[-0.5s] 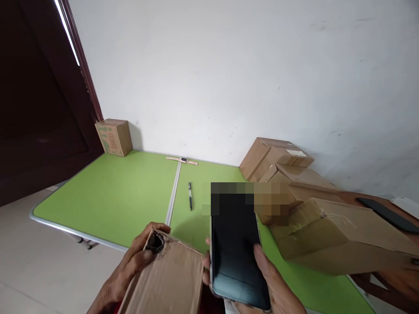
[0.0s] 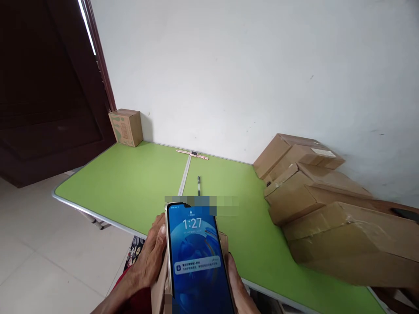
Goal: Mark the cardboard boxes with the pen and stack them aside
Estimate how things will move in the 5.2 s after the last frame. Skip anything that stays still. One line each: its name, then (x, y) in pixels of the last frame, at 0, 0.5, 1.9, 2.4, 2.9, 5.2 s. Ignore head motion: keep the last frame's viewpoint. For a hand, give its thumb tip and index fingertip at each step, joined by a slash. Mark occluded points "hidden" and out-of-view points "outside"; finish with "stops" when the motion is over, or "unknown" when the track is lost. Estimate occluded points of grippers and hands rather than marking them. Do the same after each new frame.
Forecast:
plain cardboard box with corner hole: (171, 264) (165, 268) (183, 264) (178, 266) (213, 254) hidden
smartphone: (198, 262) (208, 257) (224, 211) stops
right hand: (227, 249)/(198, 239) (241, 253)/(200, 243) (239, 219)/(233, 222) unknown

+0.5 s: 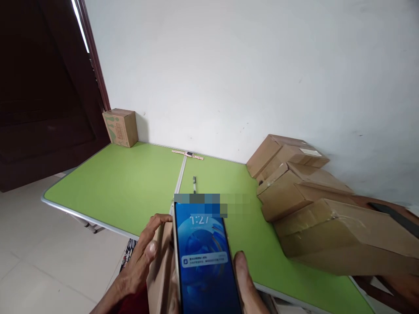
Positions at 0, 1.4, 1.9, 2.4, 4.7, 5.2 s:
plain cardboard box with corner hole: (162, 270) (180, 265) (175, 267) (209, 253) hidden hidden
smartphone: (206, 257) (219, 211) stops
left hand: (153, 241)/(172, 222) (150, 236)/(158, 216) (144, 232)/(154, 217) (182, 231)/(183, 206) (114, 143)/(111, 143) unknown
right hand: (237, 251)/(197, 244) (234, 218)/(228, 221) unknown

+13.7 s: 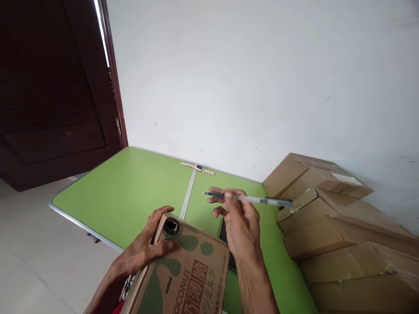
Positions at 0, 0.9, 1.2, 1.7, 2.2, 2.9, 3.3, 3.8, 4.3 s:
green-printed coconut cardboard box: (180, 269) (179, 265) (180, 268) (177, 272) (179, 277) (177, 281) (176, 284) stops
smartphone: (227, 242) (230, 229) (232, 234) (239, 250) (263, 263) (176, 268) (240, 255) (236, 244) (229, 248)
black and clear pen: (249, 199) (206, 211) stops
left hand: (173, 243)/(174, 210) (168, 233)/(166, 209) (168, 234)/(166, 209) (168, 232)/(167, 209) (170, 244)/(171, 213) unknown
right hand: (224, 193)/(218, 196) (216, 223)/(231, 227) (218, 241)/(237, 244) (236, 245)/(230, 241) (270, 266)/(242, 243) (202, 249)/(158, 267) (270, 250)/(218, 251) (246, 234)/(234, 241) (238, 243)/(228, 251)

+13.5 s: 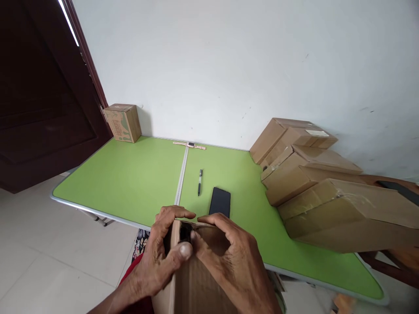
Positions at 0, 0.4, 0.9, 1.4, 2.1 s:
plain cardboard box with corner hole: (190, 275) (183, 251) (189, 238) (179, 224) (189, 214)
black and clear pen: (200, 182) (200, 182) (200, 182) (200, 182) (229, 173)
left hand: (186, 236)/(195, 219) (173, 207)/(184, 201) (178, 198)/(185, 188) (163, 201)/(165, 184) (176, 209)/(166, 173)
right hand: (194, 230)/(196, 230) (181, 207)/(185, 205) (184, 198)/(189, 198) (205, 174)/(209, 181) (221, 169)/(214, 175)

